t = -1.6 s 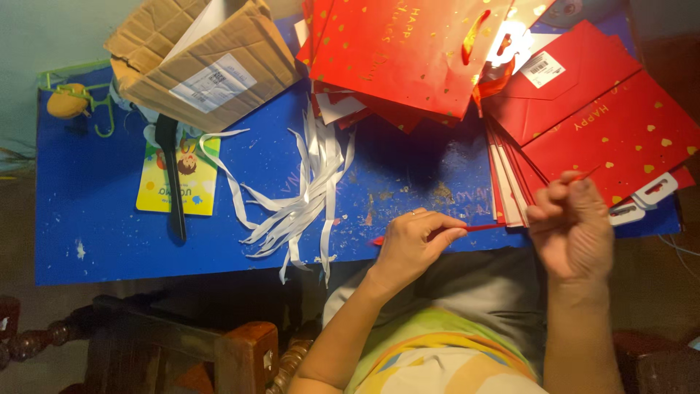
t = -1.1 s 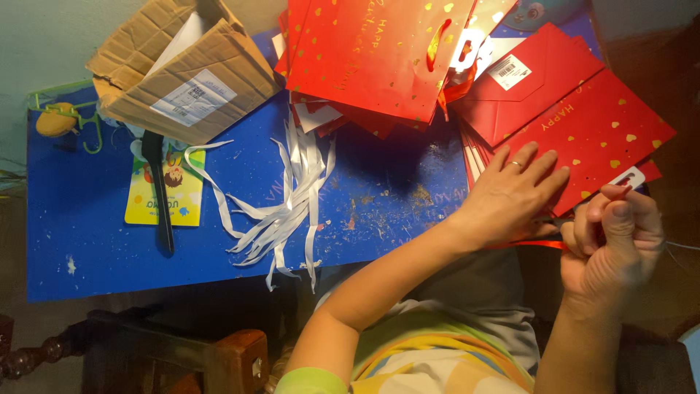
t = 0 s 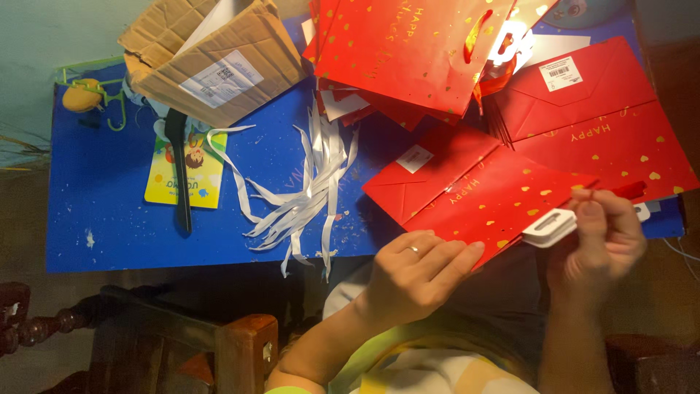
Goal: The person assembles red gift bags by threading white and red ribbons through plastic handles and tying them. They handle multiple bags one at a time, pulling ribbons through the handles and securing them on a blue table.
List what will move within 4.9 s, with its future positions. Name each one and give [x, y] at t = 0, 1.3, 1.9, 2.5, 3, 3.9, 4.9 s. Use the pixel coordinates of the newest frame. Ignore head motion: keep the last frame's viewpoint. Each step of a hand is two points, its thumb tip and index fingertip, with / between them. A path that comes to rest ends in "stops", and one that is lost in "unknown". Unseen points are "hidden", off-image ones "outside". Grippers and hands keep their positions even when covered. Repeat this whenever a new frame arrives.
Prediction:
red gift bag with gold hearts: [472, 192] [448, 183] [427, 180] [418, 178] [418, 178] [420, 178] [421, 193]
red ribbon: hidden [496, 244] [494, 246] [470, 248] [464, 235] [453, 220] [454, 238]
large red gift bag with red ribbon handle: [402, 49] [434, 46] [409, 61] stops
left hand: [465, 268]/[477, 245] [416, 81]/[406, 62] [485, 236]/[463, 180] [443, 210]/[445, 201] [450, 215]/[450, 202] [437, 207]/[439, 205] [441, 235]/[453, 209]
right hand: [589, 209]/[586, 209] [521, 188]/[517, 182] [518, 192]/[513, 187] [468, 207]/[470, 200] [467, 215]/[468, 207] [462, 205]/[474, 197] [483, 222]/[474, 201]

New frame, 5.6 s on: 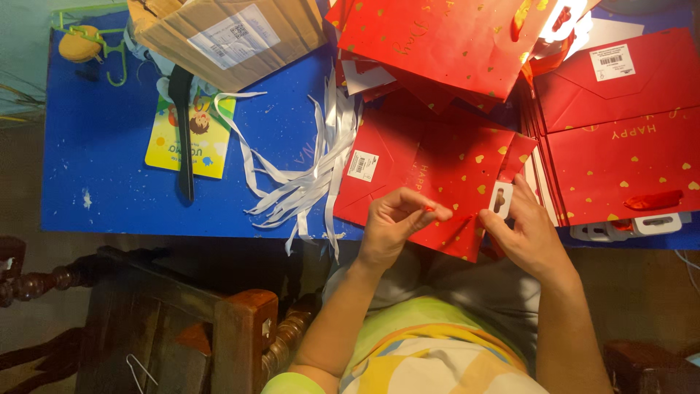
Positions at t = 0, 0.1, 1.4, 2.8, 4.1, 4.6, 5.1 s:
red ribbon: [451, 224] [446, 227] [440, 228] [442, 196] [474, 190] [481, 194] [509, 186]
left hand: [431, 215]/[432, 210] [421, 215]/[421, 212] [453, 175]/[453, 168] [413, 178]/[431, 158] [442, 197]/[454, 169] [457, 205]/[460, 204] [451, 182]/[448, 175]
right hand: [483, 214]/[480, 208] [478, 214]/[479, 204] [477, 214]/[493, 168] [490, 196]/[492, 186] [590, 189]/[586, 187] [611, 192]/[605, 191] [618, 195]/[612, 193]

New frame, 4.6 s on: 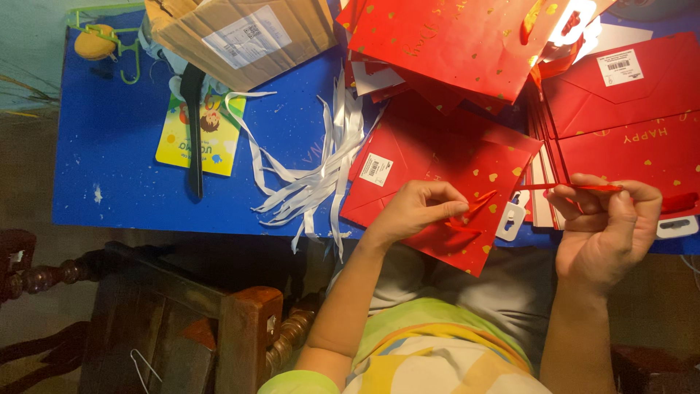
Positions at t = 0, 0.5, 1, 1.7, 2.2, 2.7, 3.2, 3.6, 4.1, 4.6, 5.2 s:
red ribbon: [487, 197] [515, 190] [523, 189] [540, 192] [558, 191] [568, 188] [573, 192] [568, 218] [480, 198] [465, 193] [465, 193]
left hand: [463, 207]/[465, 207] [457, 184]/[454, 178] [474, 239]/[471, 224] [460, 216]/[454, 214] [458, 217]/[461, 209] [484, 225]/[472, 200] [507, 240]/[475, 201] [481, 230]/[473, 198] [466, 234]/[457, 227] [442, 229]/[435, 223] [467, 269]/[464, 257]
right hand: [618, 198]/[612, 197] [625, 201]/[619, 199] [618, 199]/[611, 198] [635, 206]/[628, 203] [661, 221]/[653, 212] outside/[675, 203] outside/[673, 215] [629, 204]/[616, 206] [479, 224]/[474, 220] [579, 232]/[565, 224] [519, 221]/[537, 195]

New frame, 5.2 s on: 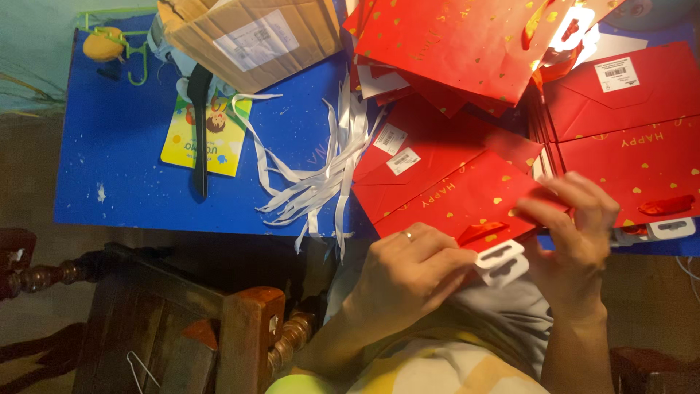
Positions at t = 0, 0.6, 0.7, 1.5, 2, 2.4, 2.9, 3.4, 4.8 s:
red gift bag with gold hearts: [448, 197] [568, 139] [517, 162] [445, 202] [442, 202] [442, 202] [442, 202] [442, 202] [423, 201]
white ribbon: hidden hidden hidden [353, 152] [410, 161] [491, 230] [548, 248] [546, 183] [483, 220]
left hand: [470, 270]/[468, 257] [350, 166]/[348, 162] [349, 167]/[346, 160] [353, 158]/[348, 154] [412, 186]/[404, 182] [471, 250]/[466, 241] [478, 252]/[481, 243] [478, 225]/[483, 211] [478, 244]/[468, 226]
right hand: [520, 225]/[538, 198] [644, 204]/[645, 201] [603, 200]/[605, 200] [521, 234]/[515, 222] [523, 212]/[516, 191] [535, 206]/[516, 207] [689, 222]/[680, 225] [545, 198]/[544, 199] [489, 224]/[492, 221]

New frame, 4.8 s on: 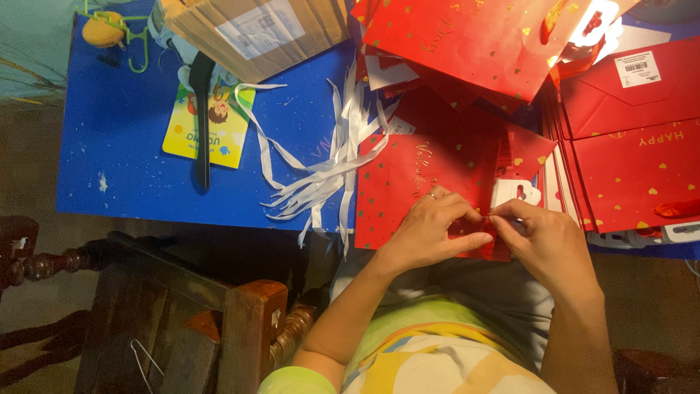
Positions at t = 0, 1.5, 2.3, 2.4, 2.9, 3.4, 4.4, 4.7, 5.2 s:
white ribbon: [489, 217] [472, 189] [489, 190] [479, 192] [481, 192] [456, 196] [438, 202] [434, 200] [408, 200]
left hand: [483, 241]/[473, 223] [468, 199]/[466, 193] [482, 214]/[477, 199] [482, 214]/[477, 194] [477, 214]/[474, 196] [452, 199]/[443, 186] [406, 182]/[415, 176] [388, 178]/[397, 178] [325, 172]/[336, 172]

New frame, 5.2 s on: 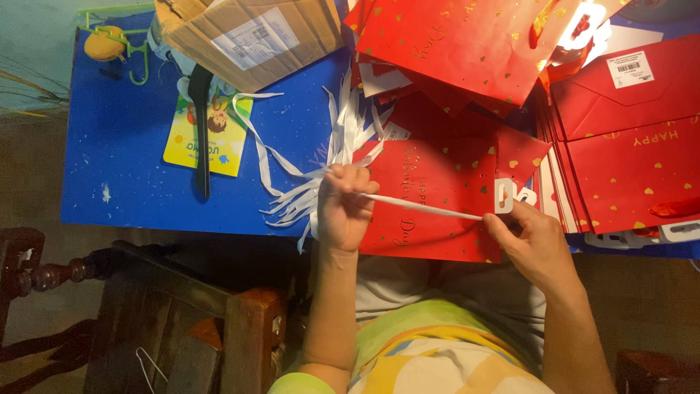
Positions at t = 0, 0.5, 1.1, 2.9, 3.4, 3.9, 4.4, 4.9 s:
red gift bag with gold hearts: [423, 199] [424, 199] [422, 198] [408, 211] [410, 211] stops
white ribbon: [407, 204] [397, 235] [438, 231] [383, 203] [383, 203] [383, 203] [433, 225] [463, 191]
left hand: [323, 178]/[334, 178] [317, 178]/[320, 185] [466, 183]/[461, 182] unknown
right hand: [488, 218]/[494, 222] [489, 216]/[494, 215] [489, 222]/[494, 177] [472, 206]/[469, 193] [476, 206]/[474, 192] [474, 205]/[472, 191] [480, 205]/[478, 188] [550, 177]/[542, 174]

